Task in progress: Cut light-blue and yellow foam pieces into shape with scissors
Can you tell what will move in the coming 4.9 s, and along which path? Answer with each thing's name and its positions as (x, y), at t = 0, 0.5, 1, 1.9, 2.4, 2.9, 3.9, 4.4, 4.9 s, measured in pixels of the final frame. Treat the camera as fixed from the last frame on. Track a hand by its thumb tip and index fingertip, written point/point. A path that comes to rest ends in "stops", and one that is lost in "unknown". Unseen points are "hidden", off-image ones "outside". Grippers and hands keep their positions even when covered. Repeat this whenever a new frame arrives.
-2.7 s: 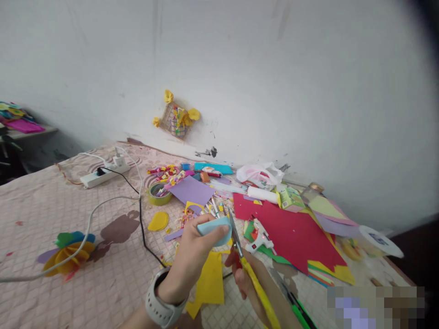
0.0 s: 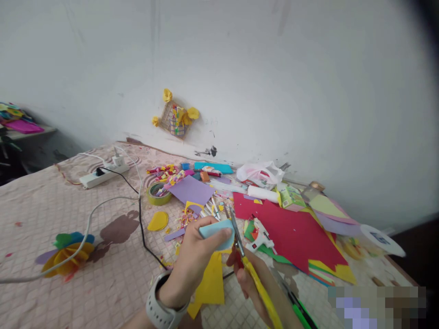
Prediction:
yellow and red handled scissors: (244, 259) (244, 258) (249, 258) (257, 258) (262, 261) (262, 247) (262, 226) (262, 224) (246, 229)
light-blue petal template: (218, 232) (218, 232) (217, 233) (220, 237) (221, 240) (226, 238) (240, 230) (240, 228) (235, 238)
yellow foam petal cutout: (229, 249) (229, 249) (230, 249) hidden hidden hidden (227, 227) hidden hidden
left hand: (230, 229)/(221, 240) (230, 229)/(221, 239) (230, 231)/(221, 240) (233, 237)/(226, 243) (233, 240)/(228, 244) (238, 236)/(231, 243) (227, 224)/(223, 234) unknown

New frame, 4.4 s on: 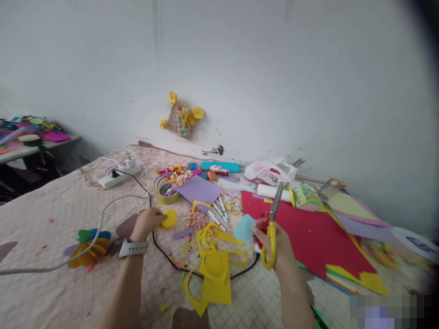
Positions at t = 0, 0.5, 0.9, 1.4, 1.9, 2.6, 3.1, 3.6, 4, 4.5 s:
yellow and red handled scissors: (271, 225) (255, 229) (244, 228) (237, 234) (237, 237) (237, 245) stops
light-blue petal template: (245, 228) (241, 238) (232, 249) (228, 254) stops
stack of yellow foam petals: (168, 222) (168, 222) (168, 222) (170, 220) (188, 222) (238, 225) (237, 228) (236, 229) (235, 226) (231, 225)
right hand: (251, 226)/(257, 224) (244, 233)/(248, 230) (241, 235)/(242, 233) (241, 231)/(241, 226) (226, 229)/(227, 220) (242, 222)/(239, 224) (241, 228)/(236, 223) (241, 229)/(238, 225) (242, 232)/(239, 229) (242, 231)/(240, 229)

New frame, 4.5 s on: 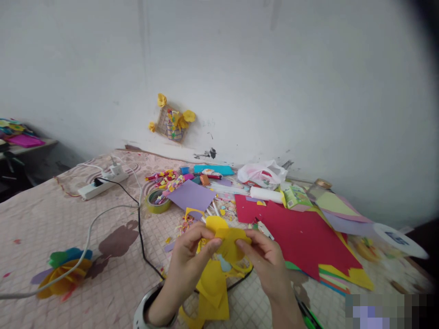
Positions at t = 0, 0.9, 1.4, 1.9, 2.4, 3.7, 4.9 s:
stack of yellow foam petals: (227, 239) (227, 245) (230, 251) (233, 250) (234, 251) (156, 235) (149, 234)
yellow foam rectangle: (215, 301) (215, 301) (215, 301) (215, 301) (215, 301) (213, 301) (215, 233)
left hand: (218, 239)/(216, 248) (215, 244)/(216, 242) (221, 248)/(222, 257) (217, 246)/(228, 237) (219, 246)/(226, 241) (164, 213)/(158, 203) (217, 234)/(222, 235)
right hand: (237, 241)/(236, 238) (241, 244)/(239, 242) (237, 250)/(234, 246) (242, 248)/(241, 246) (244, 245)/(244, 233) (224, 303)/(218, 300) (229, 252)/(225, 228)

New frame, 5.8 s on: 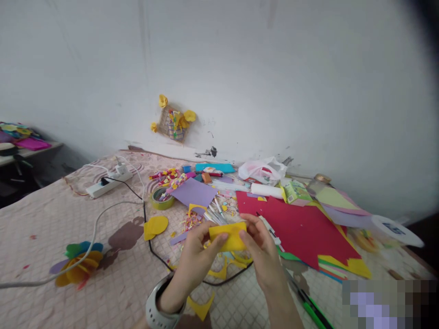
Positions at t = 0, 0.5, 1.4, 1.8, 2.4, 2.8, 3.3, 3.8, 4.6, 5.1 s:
yellow foam rectangle: (228, 237) (230, 245) (231, 252) (232, 252) (231, 253) (233, 256) (233, 257) (233, 262) (231, 234) (231, 234)
left hand: (228, 235)/(225, 240) (226, 235)/(220, 244) (223, 242)/(221, 253) (224, 243)/(221, 254) (224, 244)/(221, 255) (225, 243)/(222, 255) (226, 243)/(221, 257) (226, 247)/(224, 261) (227, 234)/(222, 237) (222, 228)/(218, 232)
right hand: (239, 231)/(241, 223) (242, 236)/(241, 244) (243, 242)/(246, 252) (243, 245)/(245, 253) (242, 244)/(243, 251) (244, 243)/(244, 251) (245, 243)/(246, 253) (241, 247)/(245, 258) (239, 235)/(241, 241) (240, 232)/(242, 238)

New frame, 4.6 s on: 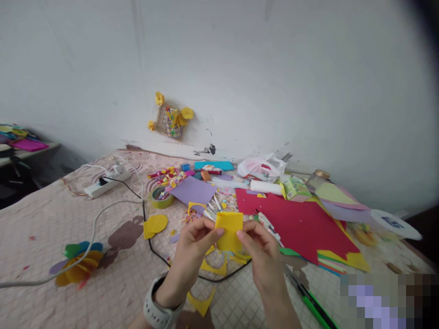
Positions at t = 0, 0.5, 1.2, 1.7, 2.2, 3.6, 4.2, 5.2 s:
light-blue petal template: hidden hidden hidden hidden hidden (226, 245) (210, 242) (228, 233)
yellow foam rectangle: (229, 231) (229, 231) (226, 235) (234, 228) (240, 223) (188, 201) (193, 214) (232, 229)
left hand: (226, 231)/(221, 234) (221, 225)/(216, 230) (215, 221)/(213, 225) (227, 229)/(222, 238) (230, 234)/(226, 240) (181, 203)/(181, 205) (190, 212)/(189, 215) (219, 228)/(221, 234)
right hand: (238, 232)/(240, 238) (239, 229)/(241, 235) (234, 230)/(237, 237) (242, 226)/(245, 233) (248, 224)/(250, 230) (225, 238)/(223, 231) (215, 231)/(215, 230) (230, 228)/(230, 235)

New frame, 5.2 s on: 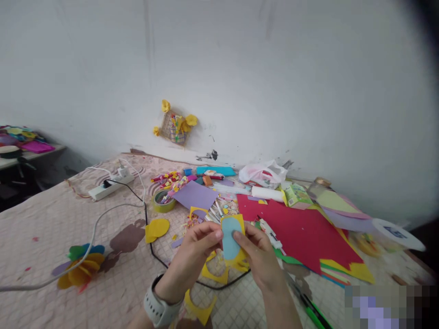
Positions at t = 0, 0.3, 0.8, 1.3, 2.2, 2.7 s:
left hand: (223, 232)/(224, 238) (223, 232)/(225, 230) (225, 234)/(226, 229) (222, 229)/(222, 232) (221, 228)/(222, 231) (220, 228)/(217, 233)
right hand: (233, 233)/(233, 240) (233, 232)/(233, 239) (234, 232)/(228, 229) (234, 233)/(228, 228) (232, 233)/(231, 239) (230, 236)/(226, 234)

